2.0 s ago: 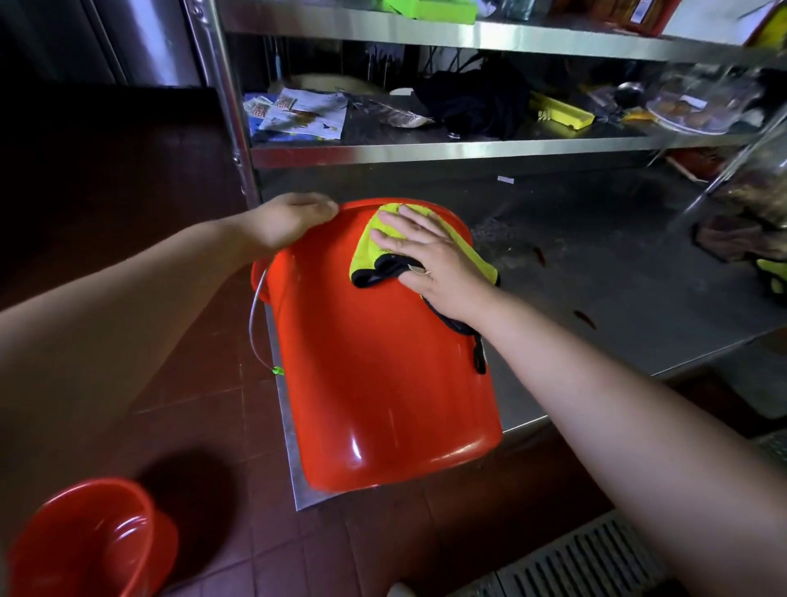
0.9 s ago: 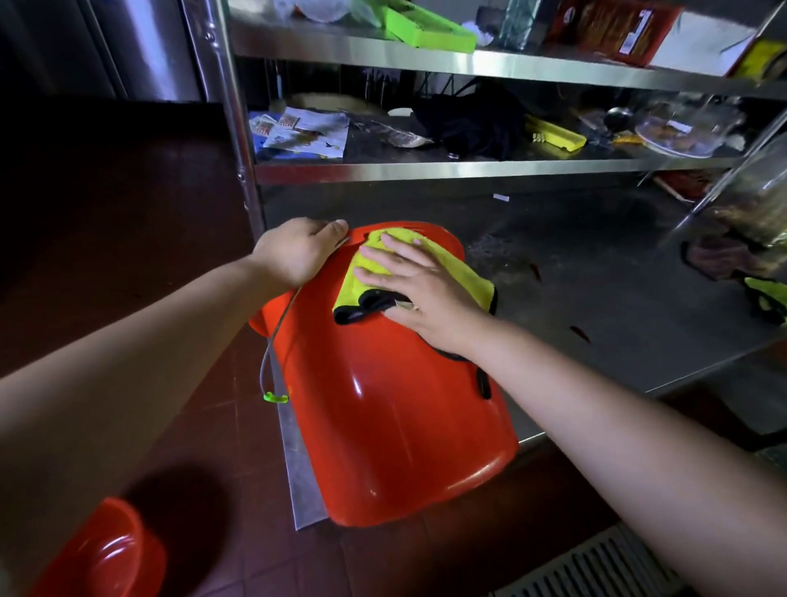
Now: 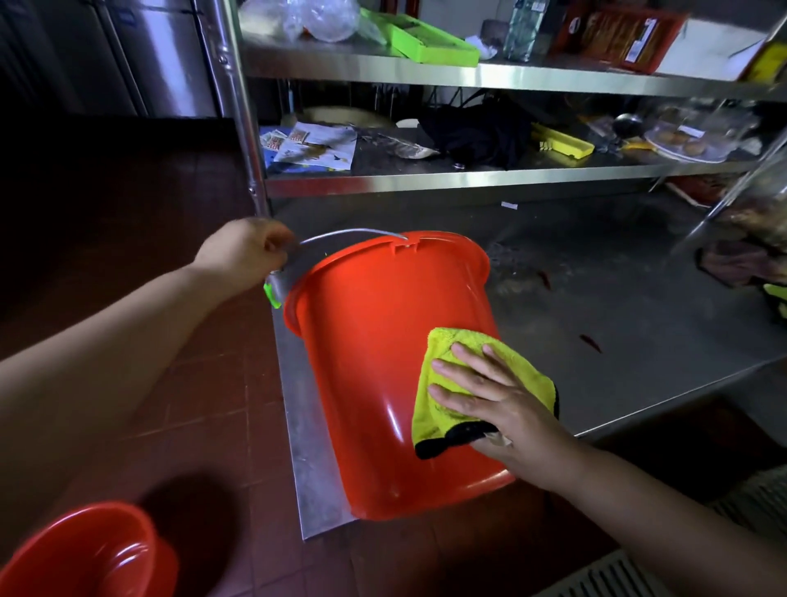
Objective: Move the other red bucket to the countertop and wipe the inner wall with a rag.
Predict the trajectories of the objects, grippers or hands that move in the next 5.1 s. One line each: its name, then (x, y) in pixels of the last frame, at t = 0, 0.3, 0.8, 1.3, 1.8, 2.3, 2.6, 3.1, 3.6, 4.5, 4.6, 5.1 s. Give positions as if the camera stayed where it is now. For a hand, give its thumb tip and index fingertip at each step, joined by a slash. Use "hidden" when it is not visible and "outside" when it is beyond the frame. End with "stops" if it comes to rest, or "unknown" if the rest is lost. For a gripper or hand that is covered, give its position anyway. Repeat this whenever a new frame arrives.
red plastic bucket: (396, 363) (399, 359) (419, 346) (395, 341) (385, 360) (383, 359) (362, 371) (374, 370) (365, 360) (389, 371) (384, 373) (376, 386)
yellow rag with black trim: (477, 388) (476, 379) (438, 273) (472, 417) (403, 278) (436, 339) (430, 426) (403, 289) (431, 439) (431, 318) (436, 355) (421, 363)
left hand: (280, 256)/(288, 245) (342, 243)/(344, 259) (360, 229)/(358, 243) (355, 225)/(346, 243) (350, 219)/(327, 257) (316, 248)/(297, 282) (343, 233)/(315, 266) (360, 229)/(336, 257) (364, 231)/(331, 256) (306, 253)/(311, 280) (304, 252)/(303, 288) (322, 247)/(298, 284)
right hand: (458, 420)/(426, 378) (455, 410)/(425, 370) (414, 288)/(385, 261) (441, 459)/(414, 430) (385, 289)/(350, 265) (423, 371)/(392, 329) (424, 460)/(385, 421) (383, 304)/(354, 276) (397, 473)/(371, 447) (413, 334)/(385, 300) (421, 383)/(387, 345) (407, 392)/(367, 355)

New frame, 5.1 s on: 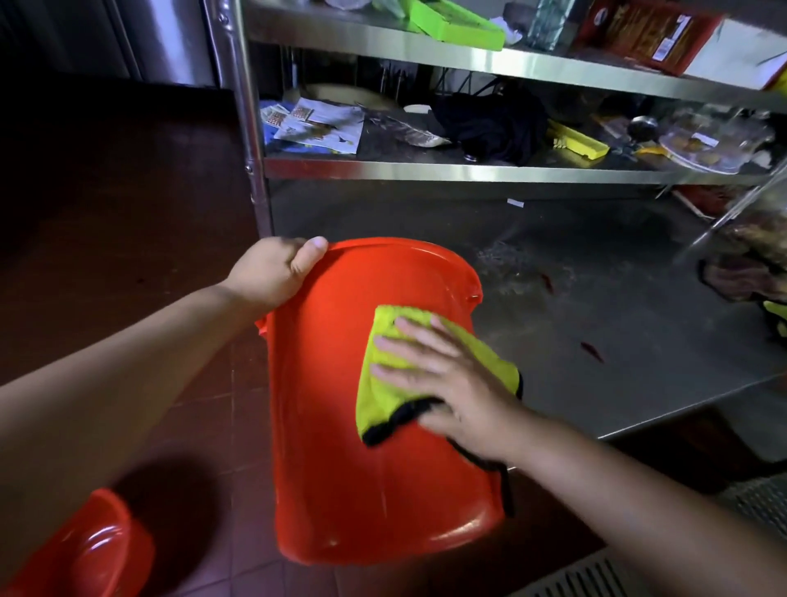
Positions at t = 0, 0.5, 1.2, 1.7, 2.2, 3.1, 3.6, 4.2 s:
red plastic bucket: (375, 394) (382, 374) (366, 385) (373, 394) (362, 400) (374, 380) (384, 376) (326, 371)
yellow rag with black trim: (428, 375) (430, 361) (394, 298) (435, 388) (425, 396) (458, 470) (424, 312) (400, 437)
left hand: (323, 238)/(295, 278) (341, 225)/(311, 264) (349, 216)/(324, 242) (302, 250)/(277, 293) (331, 237)/(293, 280) (382, 226)/(340, 261) (309, 239)/(293, 265) (253, 224)/(235, 258)
right hand: (411, 406)/(368, 363) (408, 398)/(369, 358) (376, 305)/(336, 275) (419, 419)/(376, 377) (406, 426)/(361, 386) (437, 513)/(397, 480) (399, 337)/(362, 305) (389, 480)/(338, 457)

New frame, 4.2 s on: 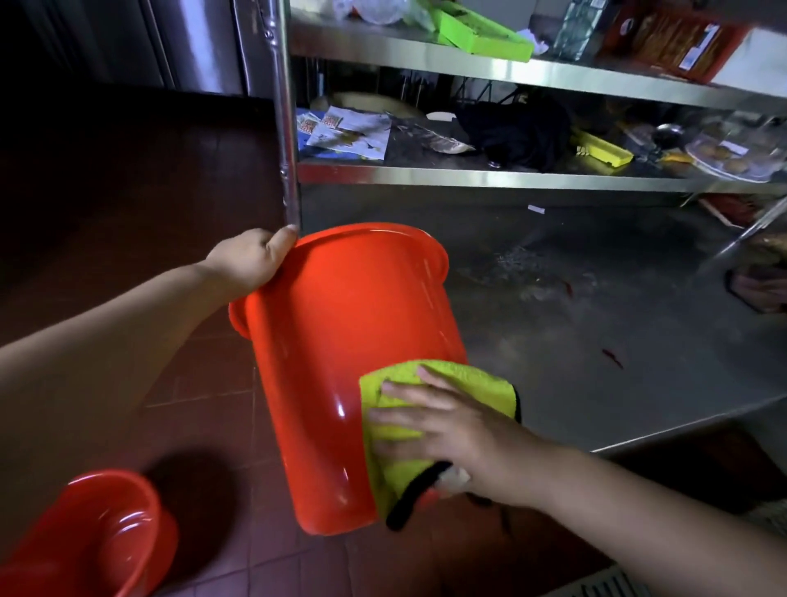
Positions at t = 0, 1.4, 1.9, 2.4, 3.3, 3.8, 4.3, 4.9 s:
red plastic bucket: (357, 363) (383, 358) (421, 364) (414, 384) (398, 367) (405, 369) (397, 373) (400, 377)
yellow rag with black trim: (430, 425) (401, 293) (455, 305) (487, 413) (494, 431) (437, 285) (486, 429) (419, 298)
left hand: (296, 224)/(277, 256) (348, 214)/(320, 242) (328, 261)/(323, 258) (360, 253)/(348, 281) (378, 231)/(366, 260) (367, 226)/(367, 250) (347, 240)/(329, 284) (346, 236)/(344, 267)
right hand: (419, 465)/(373, 440) (365, 315)/(335, 296) (435, 320)/(404, 295) (478, 444)/(438, 401) (483, 478)/(438, 433) (420, 289)/(388, 260) (468, 478)/(423, 434) (391, 315)/(355, 284)

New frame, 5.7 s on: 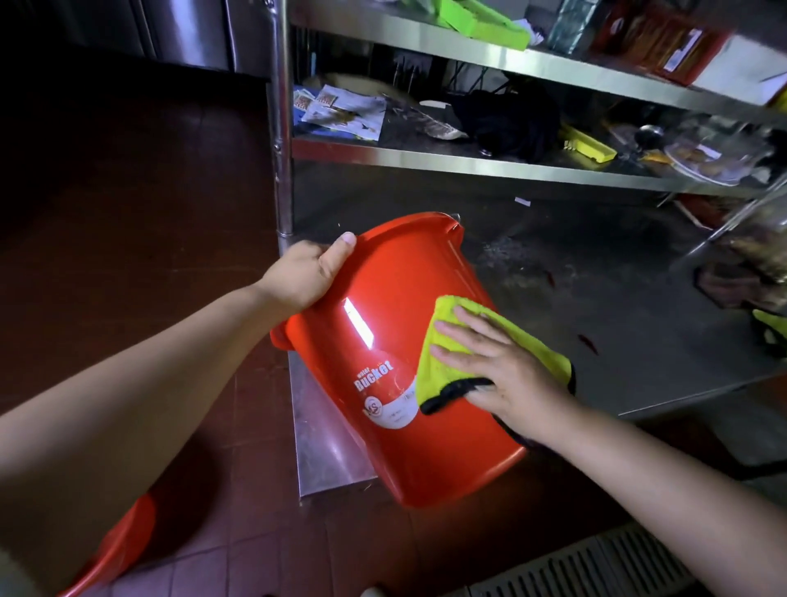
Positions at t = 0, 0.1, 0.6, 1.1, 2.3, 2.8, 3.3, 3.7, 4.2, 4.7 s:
red plastic bucket: (403, 351) (404, 354) (389, 351) (401, 337) (396, 321) (389, 317) (382, 315) (361, 329) (335, 325) (327, 322)
yellow rag with black trim: (486, 361) (456, 322) (435, 336) (511, 368) (431, 318) (470, 347) (471, 352) (467, 350) (424, 344) (420, 296)
left hand: (350, 232)/(347, 258) (350, 231)/(344, 260) (320, 242)/(301, 294) (316, 252)/(326, 290) (343, 219)/(324, 262) (328, 227)/(308, 273) (295, 243)/(275, 282) (275, 242)/(287, 256) (290, 186)/(276, 230) (269, 188)/(270, 221)
right hand: (462, 386)/(429, 344) (424, 339)/(397, 301) (398, 375)/(367, 334) (492, 387)/(478, 336) (385, 338)/(375, 283) (424, 345)/(434, 296) (431, 342)/(441, 300) (427, 324)/(441, 291) (387, 337)/(384, 287) (374, 263)/(375, 246)

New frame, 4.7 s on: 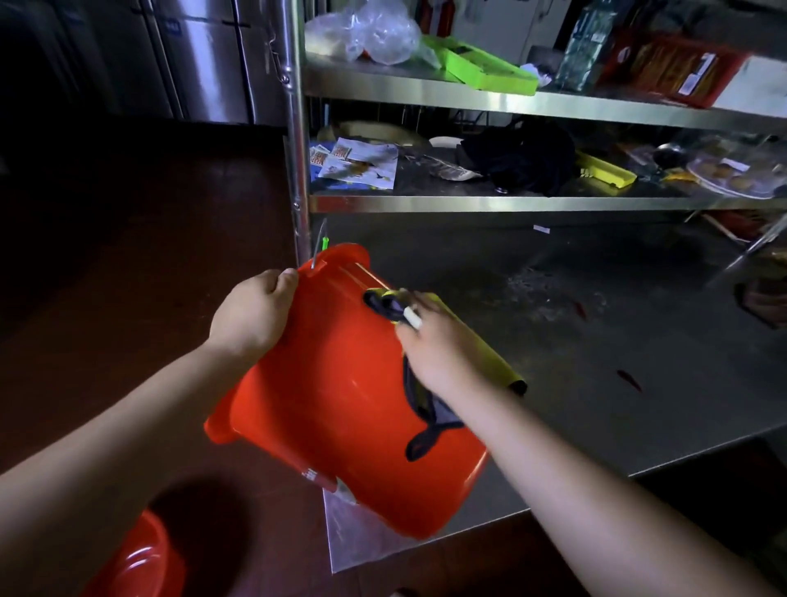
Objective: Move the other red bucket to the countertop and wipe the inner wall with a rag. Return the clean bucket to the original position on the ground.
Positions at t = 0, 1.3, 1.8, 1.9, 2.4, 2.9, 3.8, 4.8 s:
red plastic bucket: (354, 391) (351, 407) (141, 491) (93, 510) (131, 537) (153, 473) (210, 425) (252, 410)
yellow rag with black trim: (449, 357) (468, 360) (460, 423) (445, 453) (429, 456) (416, 454) hidden hidden
left hand: (291, 262)/(293, 291) (261, 340)/(241, 358) unknown
right hand: (398, 326)/(398, 307) (438, 334)/(450, 336) (435, 384)/(440, 389) (415, 407)/(429, 392) (416, 430)/(407, 423) (387, 414)/(395, 418) (206, 434)/(216, 429) (267, 462)/(264, 444)

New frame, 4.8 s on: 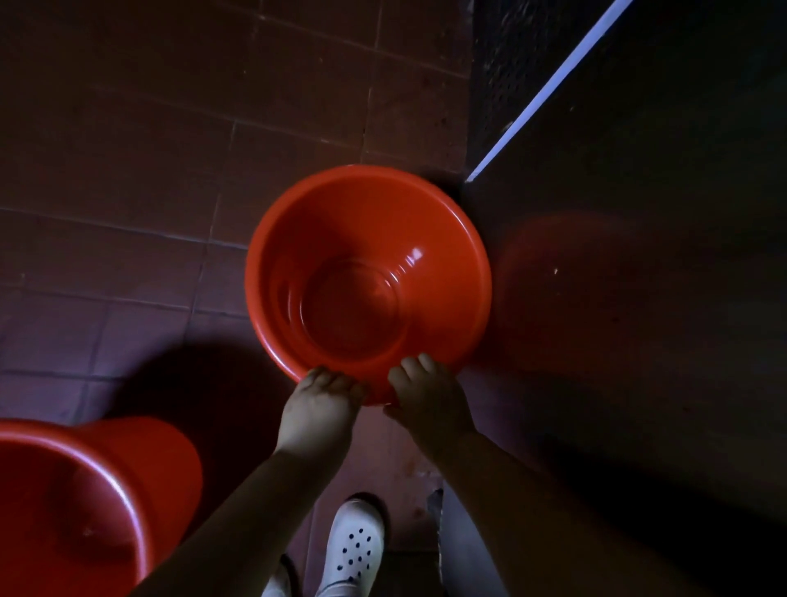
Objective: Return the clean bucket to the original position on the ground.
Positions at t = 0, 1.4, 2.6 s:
red plastic bucket: (86, 507) (136, 482) (341, 451)
left hand: (344, 424)/(357, 406) outside outside
right hand: (392, 431)/(399, 399) outside outside

